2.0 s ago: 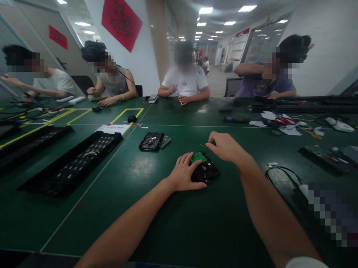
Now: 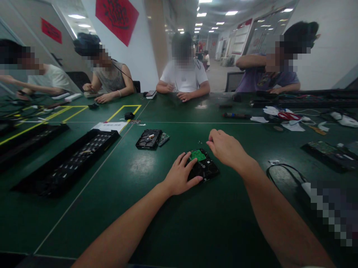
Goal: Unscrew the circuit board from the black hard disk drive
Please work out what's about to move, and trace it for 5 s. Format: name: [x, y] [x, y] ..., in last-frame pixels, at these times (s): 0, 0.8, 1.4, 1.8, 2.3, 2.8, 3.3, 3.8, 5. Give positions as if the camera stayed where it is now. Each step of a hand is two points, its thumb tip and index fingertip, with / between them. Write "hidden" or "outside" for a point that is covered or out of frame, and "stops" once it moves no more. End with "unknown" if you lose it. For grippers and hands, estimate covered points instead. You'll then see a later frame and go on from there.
yellow and black screwdriver: hidden hidden hidden [209, 144] [214, 141] [217, 140] [212, 139] [214, 136] [213, 147]
left hand: [201, 179]/[197, 159] [202, 179]/[198, 160] [203, 178]/[197, 159] [203, 179]/[197, 160] [192, 163]/[189, 147] [188, 163]/[187, 149] [191, 164]/[189, 151] [192, 163]/[190, 151] [201, 175]/[201, 161]

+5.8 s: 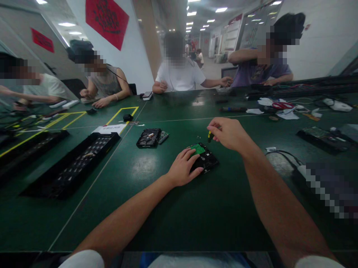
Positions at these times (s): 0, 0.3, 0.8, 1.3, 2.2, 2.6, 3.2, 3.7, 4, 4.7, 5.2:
left hand: [202, 169]/[201, 154] [202, 169]/[201, 155] [202, 169]/[201, 155] [202, 169]/[201, 155] [203, 169]/[201, 154] [202, 169]/[200, 153] [193, 157]/[189, 147] [193, 157]/[190, 148] stops

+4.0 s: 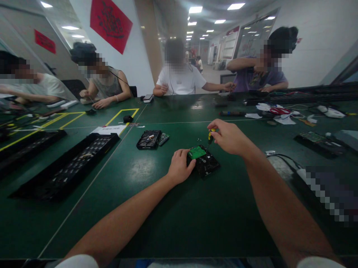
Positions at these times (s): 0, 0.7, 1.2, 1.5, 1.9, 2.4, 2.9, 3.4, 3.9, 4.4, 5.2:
right hand: [215, 132]/[209, 130] [207, 130]/[210, 132] [209, 130]/[208, 133] [211, 129]/[209, 130] [212, 131]/[208, 128] [211, 130]/[209, 131] [212, 130]/[210, 130] [212, 129]/[210, 130] [210, 131]/[214, 132] [213, 130]/[207, 129] [213, 132]/[209, 129]

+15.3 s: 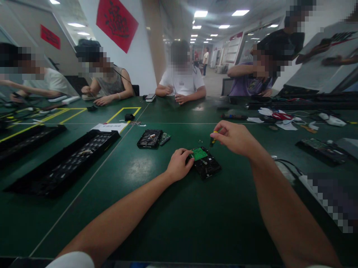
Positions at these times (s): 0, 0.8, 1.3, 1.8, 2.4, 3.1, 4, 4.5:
right hand: [213, 134]/[215, 134] [213, 133]/[216, 134] [214, 132]/[217, 135] [215, 132]/[211, 133] [212, 130]/[224, 137] [208, 134]/[211, 140] [211, 139]/[210, 135] [211, 139]/[211, 135]

